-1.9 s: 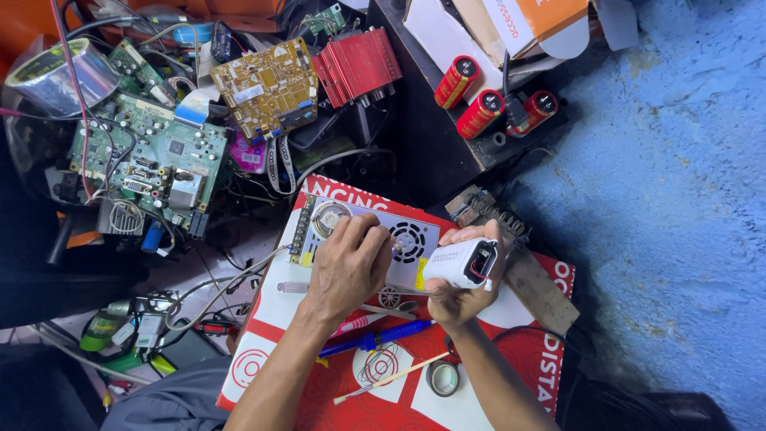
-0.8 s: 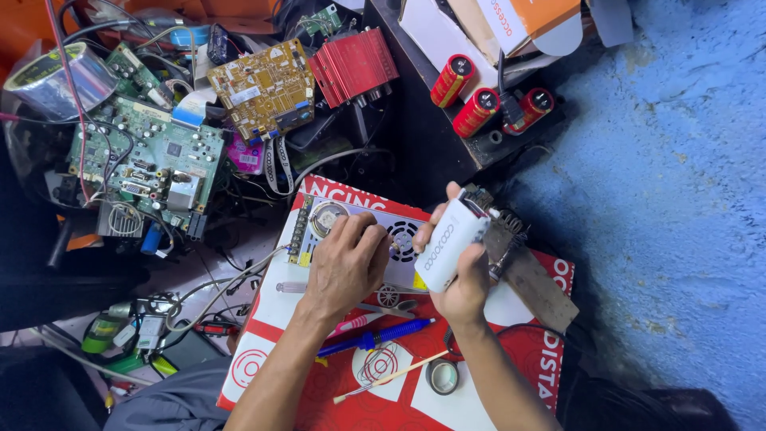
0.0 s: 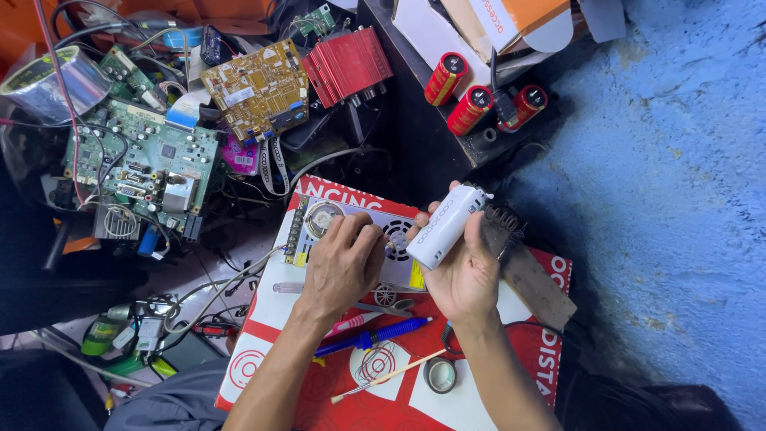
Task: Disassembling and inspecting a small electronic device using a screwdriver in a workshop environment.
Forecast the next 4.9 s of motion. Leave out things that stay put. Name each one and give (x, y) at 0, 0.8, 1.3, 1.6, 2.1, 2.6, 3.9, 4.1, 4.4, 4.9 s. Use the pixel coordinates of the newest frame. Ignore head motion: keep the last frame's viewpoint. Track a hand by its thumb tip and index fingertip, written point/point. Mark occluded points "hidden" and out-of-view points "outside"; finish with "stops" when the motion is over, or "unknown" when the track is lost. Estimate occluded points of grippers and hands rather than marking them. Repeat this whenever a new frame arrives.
white oval device housing: (446, 226) (444, 235) (458, 248) (448, 250) (416, 242) (418, 245) (430, 246) (428, 245) (431, 236) (425, 233)
left hand: (383, 233)/(380, 235) (381, 238)/(384, 229) (377, 241)/(389, 221) (389, 243)/(387, 218) (399, 269)/(392, 266) (411, 273)/(391, 252) (420, 286)/(408, 273) (420, 289)/(403, 269) (414, 284)/(401, 260) (413, 272)/(390, 262)
right hand: (479, 213)/(453, 187) (449, 250)/(478, 192) (415, 250)/(481, 258) (406, 252)/(460, 251) (384, 263)/(417, 240) (391, 263)/(417, 243) (398, 276)/(430, 256) (406, 303)/(419, 250) (392, 253)/(405, 239) (397, 283)/(396, 226)

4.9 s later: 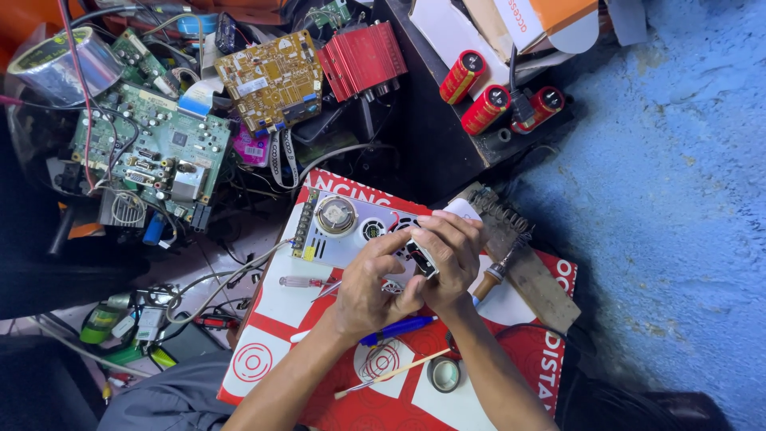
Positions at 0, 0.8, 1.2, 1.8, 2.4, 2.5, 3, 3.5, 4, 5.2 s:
white oval device housing: (440, 239) (445, 262) (454, 254) (533, 262) (534, 268) (525, 259) (507, 252) (503, 253) (504, 253) (509, 245)
left hand: (427, 278)/(404, 268) (409, 337)/(405, 264) (432, 297)/(427, 239) (517, 275)/(512, 268) (512, 275)/(505, 269) (502, 260)/(494, 258) (481, 247)/(480, 245) (480, 249)/(474, 251) (477, 248)/(477, 248) (483, 247)/(485, 239)
right hand: (410, 290)/(410, 230) (410, 270)/(436, 242) (428, 269)/(459, 237) (493, 246)/(536, 241) (497, 261)/(539, 247) (492, 250)/(532, 226) (481, 273)/(529, 226) (483, 269)/(524, 232) (479, 275)/(526, 231) (474, 268)/(527, 213)

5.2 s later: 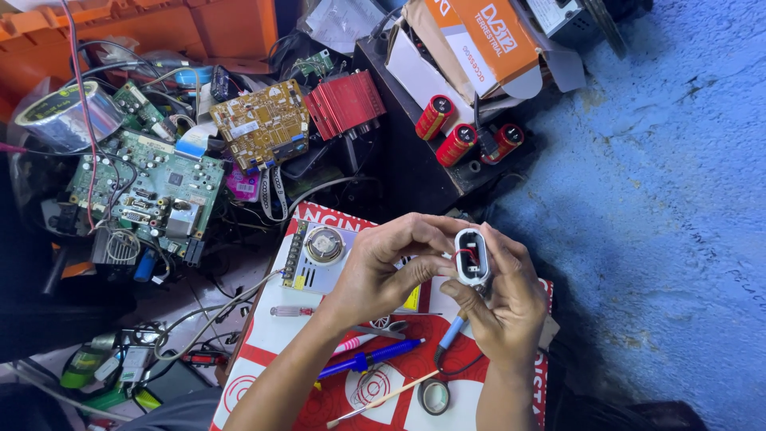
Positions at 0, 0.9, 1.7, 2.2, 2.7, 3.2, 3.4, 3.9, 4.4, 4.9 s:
white oval device housing: (473, 260) (462, 292) (468, 286) (460, 275) (448, 250) (442, 275) (452, 272) (464, 282) (467, 258) (465, 267)
purple screwdriver: hidden (338, 310) (338, 310) (338, 310) (338, 310) (338, 310) (338, 310) (372, 292) (369, 245) (384, 300)
left hand: (449, 261)/(451, 255) (478, 309)/(472, 244) (483, 306)/(468, 250) (468, 269)/(461, 226) (432, 219)/(422, 199) (413, 237)/(420, 224) (380, 263)/(376, 262) (329, 300)/(337, 294) (388, 241)/(378, 230) (424, 276)/(407, 271)
right hand: (447, 283)/(488, 232) (488, 250)/(461, 233) (501, 245)/(469, 246) (495, 247)/(469, 237) (470, 229)/(435, 217) (469, 259)/(429, 228) (491, 256)/(441, 217) (454, 314)/(462, 252) (462, 287)/(459, 220) (448, 298)/(468, 232)

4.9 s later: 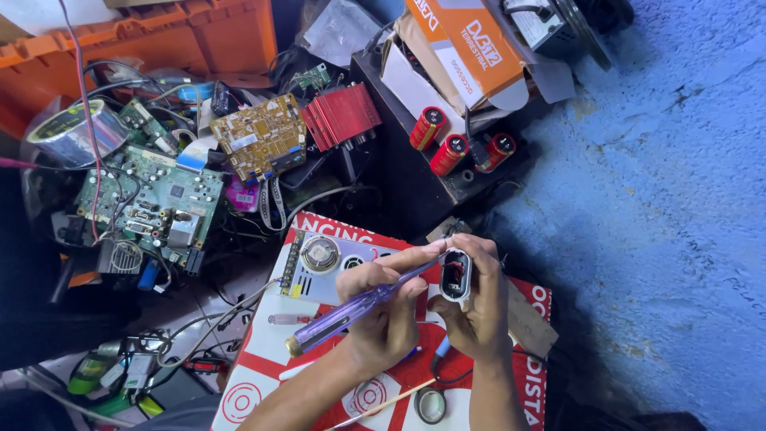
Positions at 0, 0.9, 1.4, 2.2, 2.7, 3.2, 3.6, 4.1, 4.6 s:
white oval device housing: (455, 275) (455, 270) (460, 267) (461, 275) (461, 274) (406, 272) (375, 315) stops
purple screwdriver: (357, 308) (363, 287) (364, 253) (368, 265) (362, 236) (303, 256) (279, 331) (291, 336) (289, 318)
left hand: (412, 284)/(396, 280) (416, 268)/(401, 269) (420, 250)/(410, 245) (431, 260)/(419, 259) (417, 244)/(410, 238) (363, 251)/(356, 246) (332, 306)/(322, 304) (336, 313)/(324, 310) (334, 305)/(321, 301)
right hand: (438, 306)/(458, 241) (432, 300)/(458, 236) (443, 291)/(462, 230) (461, 310)/(466, 236) (442, 310)/(457, 240) (401, 310)/(403, 243) (368, 343)/(366, 288) (369, 349)/(367, 293) (378, 351)/(367, 291)

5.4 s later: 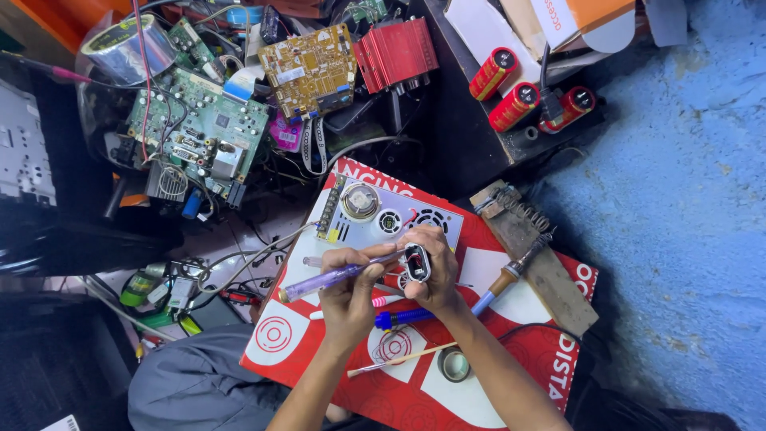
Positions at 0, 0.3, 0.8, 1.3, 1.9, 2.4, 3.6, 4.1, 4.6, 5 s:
white oval device housing: (415, 262) (415, 261) (418, 261) (420, 263) (418, 261) (421, 255) (426, 255) (432, 250) stops
purple screwdriver: (335, 277) (343, 298) (341, 283) (335, 258) (334, 247) (332, 267) (354, 289) (375, 302) (381, 308) (382, 310)
left hand: (375, 262)/(365, 262) (388, 271)/(375, 273) (387, 264)/(375, 263) (378, 252)/(369, 250) (375, 245)/(366, 241) (373, 254)/(364, 252) (394, 286)/(388, 281) (421, 290)/(408, 284) (425, 290)/(422, 280) (433, 289)/(427, 284)
right hand: (411, 301)/(407, 236) (411, 300)/(408, 235) (417, 300)/(410, 238) (417, 299)/(410, 238) (418, 295)/(410, 235) (421, 290)/(412, 234) (421, 290)/(419, 231) (466, 255)/(414, 233) (465, 252)/(420, 240) (454, 245)/(425, 231)

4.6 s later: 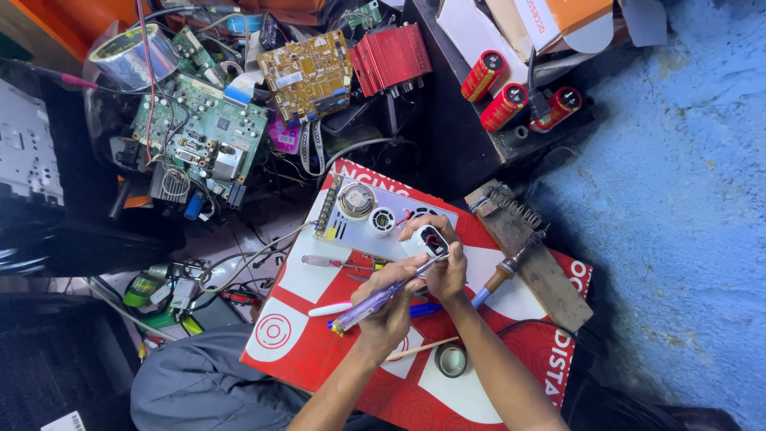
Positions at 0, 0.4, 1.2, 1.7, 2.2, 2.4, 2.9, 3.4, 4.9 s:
white oval device housing: (427, 243) (427, 243) (425, 242) (439, 226) (437, 226) (436, 227) (435, 226) (436, 227) hidden
purple screwdriver: (377, 300) (378, 303) (355, 263) (362, 268) (379, 289) stops
white cylindrical motor unit: (381, 220) (381, 220) (381, 220) (381, 220) (381, 220) (382, 225) (382, 229) (387, 230) (479, 194)
left hand: (419, 282)/(416, 272) (427, 281)/(421, 276) (386, 276)/(375, 282) (394, 281)/(387, 304) (389, 255)/(365, 244) (404, 233)/(372, 203) (398, 244)/(361, 210) (393, 248)/(365, 213) (457, 222)/(458, 186)
right hand: (458, 244)/(415, 234) (448, 240)/(420, 227) (408, 261)/(434, 222) (418, 238)/(446, 210) (419, 241)/(448, 205) (418, 244)/(445, 204) (427, 255)/(468, 203) (413, 261)/(475, 218) (502, 208)/(494, 193)

